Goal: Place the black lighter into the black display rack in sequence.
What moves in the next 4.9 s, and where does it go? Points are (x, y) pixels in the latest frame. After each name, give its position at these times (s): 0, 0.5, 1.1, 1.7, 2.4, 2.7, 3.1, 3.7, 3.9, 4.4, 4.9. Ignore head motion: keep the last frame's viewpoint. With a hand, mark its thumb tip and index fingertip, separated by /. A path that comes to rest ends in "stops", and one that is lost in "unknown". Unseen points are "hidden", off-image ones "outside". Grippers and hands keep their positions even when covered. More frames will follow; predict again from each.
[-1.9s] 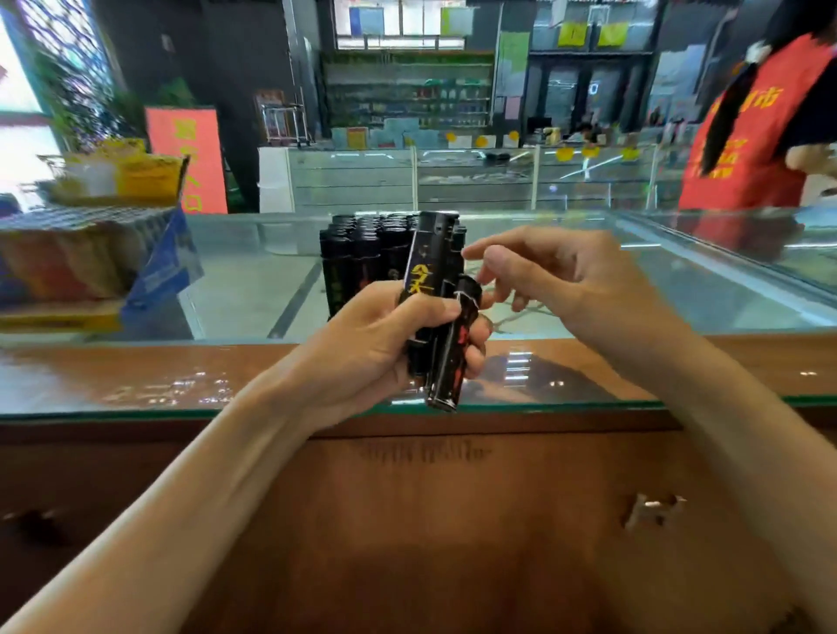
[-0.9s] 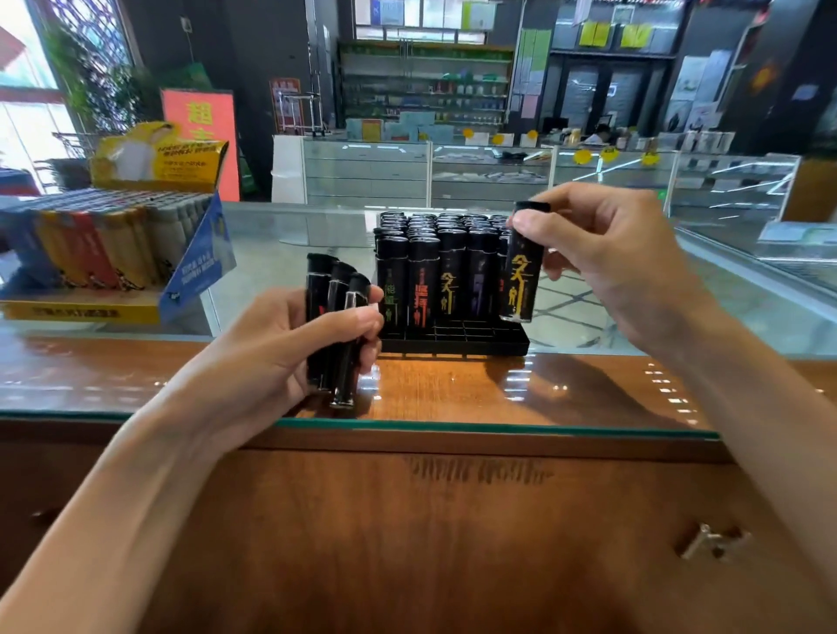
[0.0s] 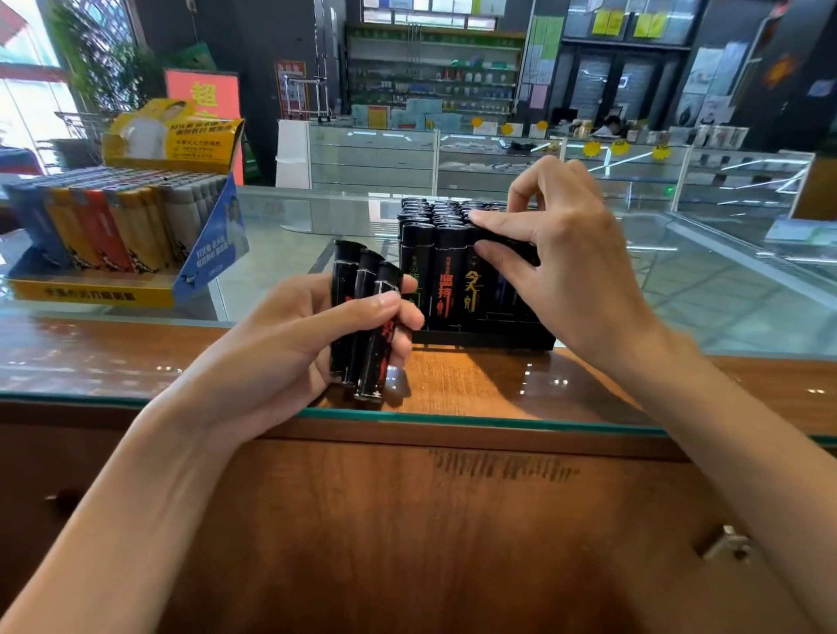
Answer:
black lighter with red lettering: (378, 335) (390, 338) (397, 342) (463, 271) (540, 264) (544, 278) (542, 282) hidden hidden hidden (544, 282)
black lighter with purple lettering: (361, 319) (368, 325) (372, 310) (376, 313) (380, 314) (384, 315) (388, 322) (406, 322) (405, 326) (446, 288) (508, 251)
black lighter with red lettering: (344, 306) (353, 306) (345, 301) (342, 299) (347, 303) (351, 304) (357, 309) (368, 315) (368, 318) (357, 312) (346, 309)
left hand: (394, 304)/(419, 289) (401, 310)/(438, 298) (396, 298)/(415, 297) (390, 288)/(415, 284) (391, 284)/(425, 280) (394, 287)/(428, 282) (396, 301)/(426, 299) (406, 302)/(455, 312) (406, 304)/(454, 316) (382, 282)/(439, 305) (384, 275)/(429, 297)
right hand: (482, 246)/(480, 207) (482, 240)/(480, 209) (416, 273)/(396, 263) (512, 225)/(500, 218) (565, 231)/(560, 210) (554, 240)/(557, 207) (548, 247)/(556, 216) (446, 276)/(434, 260) (431, 279)/(422, 281) (477, 241)/(465, 248) (513, 197)/(518, 184)

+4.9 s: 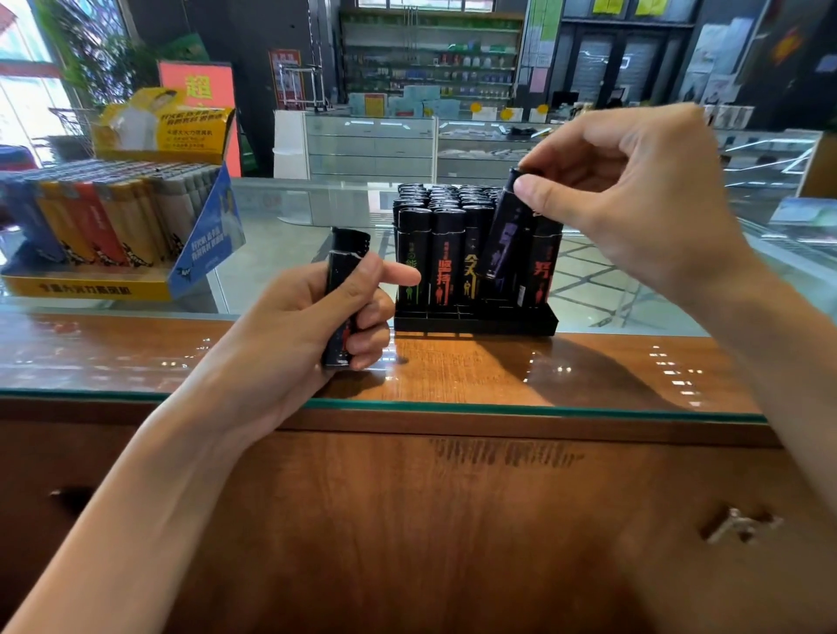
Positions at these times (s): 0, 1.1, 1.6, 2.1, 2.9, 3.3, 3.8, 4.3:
black lighter with purple lettering: (507, 234) (506, 265) stops
black lighter with red lettering: (343, 298) (379, 305) (398, 292) (436, 275) (517, 224) (553, 260) (542, 272) (545, 269)
left hand: (381, 262)/(428, 283) (397, 280)/(456, 290) (400, 287)/(453, 299) (406, 300)/(452, 309) (467, 400)/(470, 365) stops
right hand: (512, 178)/(517, 165) (454, 214)/(440, 211) (423, 252)/(410, 243) (448, 218)/(451, 238) (520, 173)/(520, 167) (554, 227)/(557, 202) (540, 241)/(542, 211) (548, 243)/(558, 206)

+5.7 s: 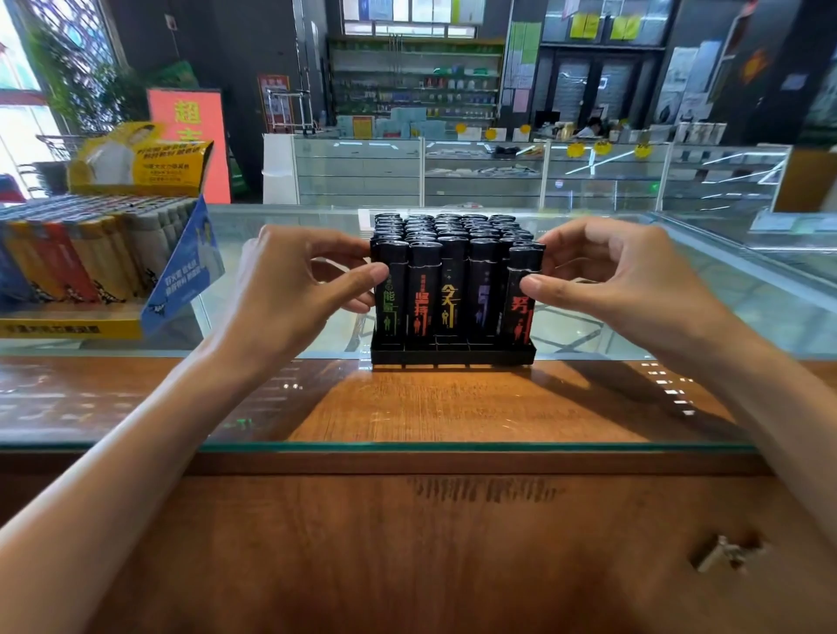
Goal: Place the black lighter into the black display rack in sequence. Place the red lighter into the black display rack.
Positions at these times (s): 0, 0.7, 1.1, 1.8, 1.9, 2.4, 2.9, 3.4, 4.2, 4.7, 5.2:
left hand: (396, 265)/(386, 240) (394, 267)/(386, 239) (356, 219)/(365, 207) (378, 219)/(381, 205) (378, 222)/(378, 215) (378, 223)/(383, 217) (377, 219)/(384, 215) (380, 218)/(387, 220) (377, 228)/(385, 224) (479, 176)/(477, 176) outside
right hand: (525, 289)/(531, 251) (530, 289)/(531, 259) (533, 240)/(515, 229) (526, 243)/(513, 228) (526, 242)/(516, 232) (528, 244)/(516, 236) (528, 244)/(513, 239) (531, 230)/(510, 245) (527, 244)/(514, 240) (664, 261)/(637, 256) outside

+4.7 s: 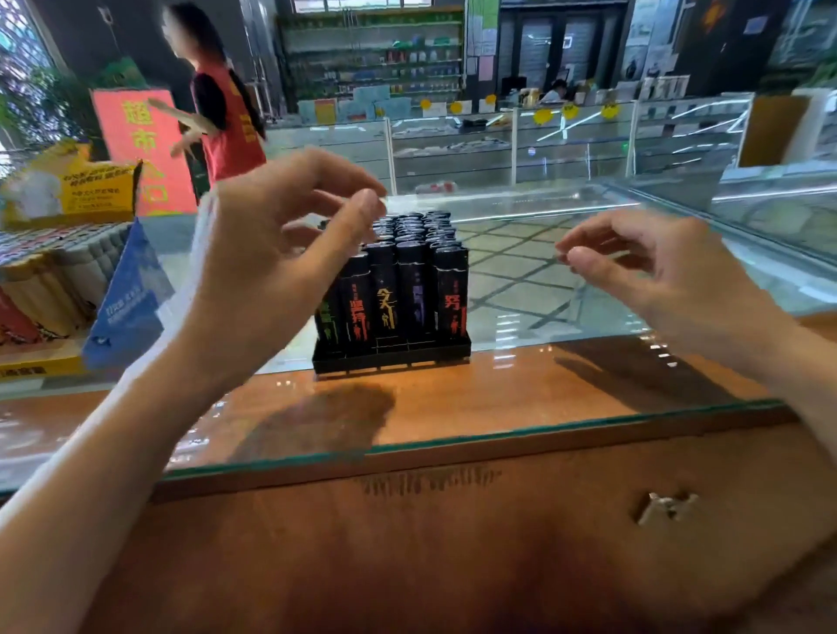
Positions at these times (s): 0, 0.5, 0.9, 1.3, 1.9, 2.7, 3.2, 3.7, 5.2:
left hand: (376, 193)/(380, 190) (801, 220)/(778, 249) outside outside outside outside outside outside outside
right hand: (572, 252)/(555, 245) outside outside unknown

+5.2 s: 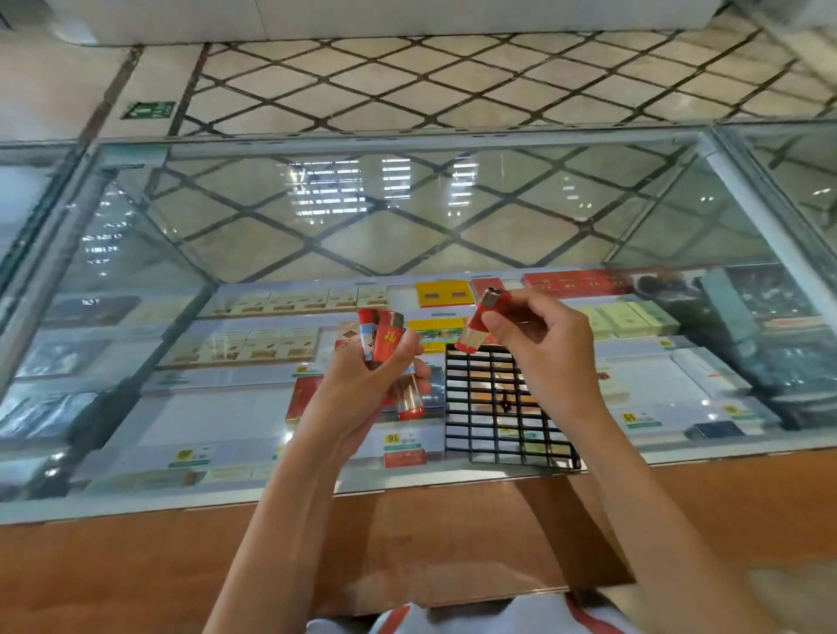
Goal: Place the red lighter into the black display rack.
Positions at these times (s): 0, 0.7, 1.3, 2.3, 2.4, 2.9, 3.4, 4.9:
red and clear lighter: (481, 322) (463, 328) (457, 335) (462, 341) stops
red and clear lighter: (387, 345) (388, 364) (395, 379) (480, 394) (493, 381) (509, 338) (476, 353) (459, 352)
red-capped lighter with blue-white label: (407, 382) (409, 380) (418, 394) (445, 427) (436, 417) (401, 406) (397, 409) (440, 427)
red-capped lighter with blue-white label: (370, 342) (367, 351) (372, 365) (420, 382) (407, 379) (369, 378) (366, 379) (407, 395)
left hand: (416, 337)/(422, 350) (399, 336)/(422, 349) (404, 366)/(427, 363) (455, 384)/(469, 414) (435, 369)/(459, 397) (392, 365)/(423, 379) (389, 370)/(419, 380) (436, 413)/(462, 397)
right hand: (481, 312)/(485, 297) (459, 328)/(458, 309) (453, 334)/(452, 314) (496, 381)/(479, 361) (525, 359)/(503, 340) (528, 319)/(518, 303) (494, 341)/(497, 326) (476, 360)/(462, 353)

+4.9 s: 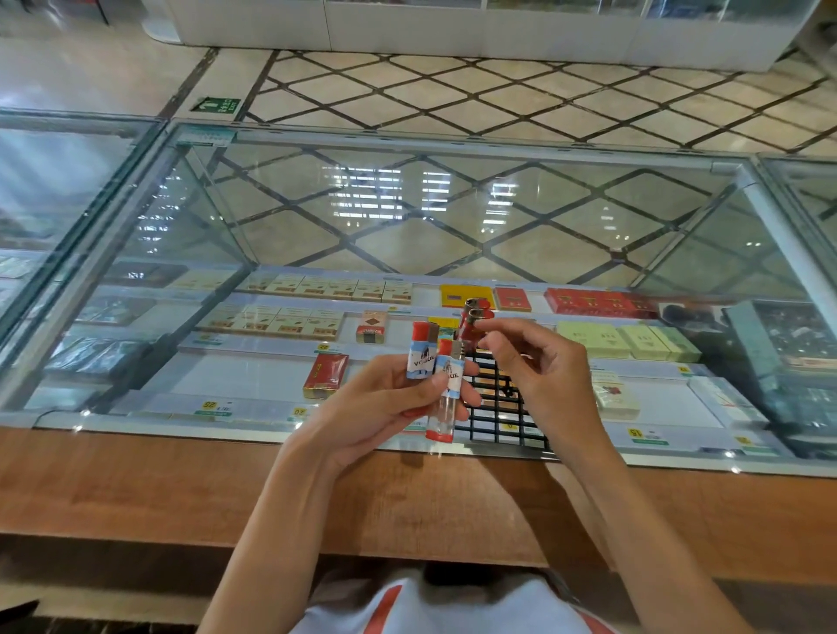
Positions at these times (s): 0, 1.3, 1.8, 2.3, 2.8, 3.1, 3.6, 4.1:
red-capped lighter with blue-white label: (446, 390) (497, 319) stops
red-capped lighter with blue-white label: (420, 361) (410, 354) (411, 360) (436, 370) (493, 353) (518, 332) (497, 333) (497, 332)
left hand: (444, 377)/(470, 369) (431, 356)/(458, 364) (431, 361)/(462, 368) (457, 373)/(492, 386) (488, 380)/(502, 372) (457, 368)/(475, 345) (469, 406)/(463, 358) (467, 408)/(463, 356)
right hand: (487, 336)/(474, 330) (493, 313)/(500, 294) (498, 313)/(506, 295) (522, 314)/(532, 296) (506, 335)/(501, 328) (537, 324)/(541, 297) (504, 334)/(507, 310) (514, 338)/(519, 315)

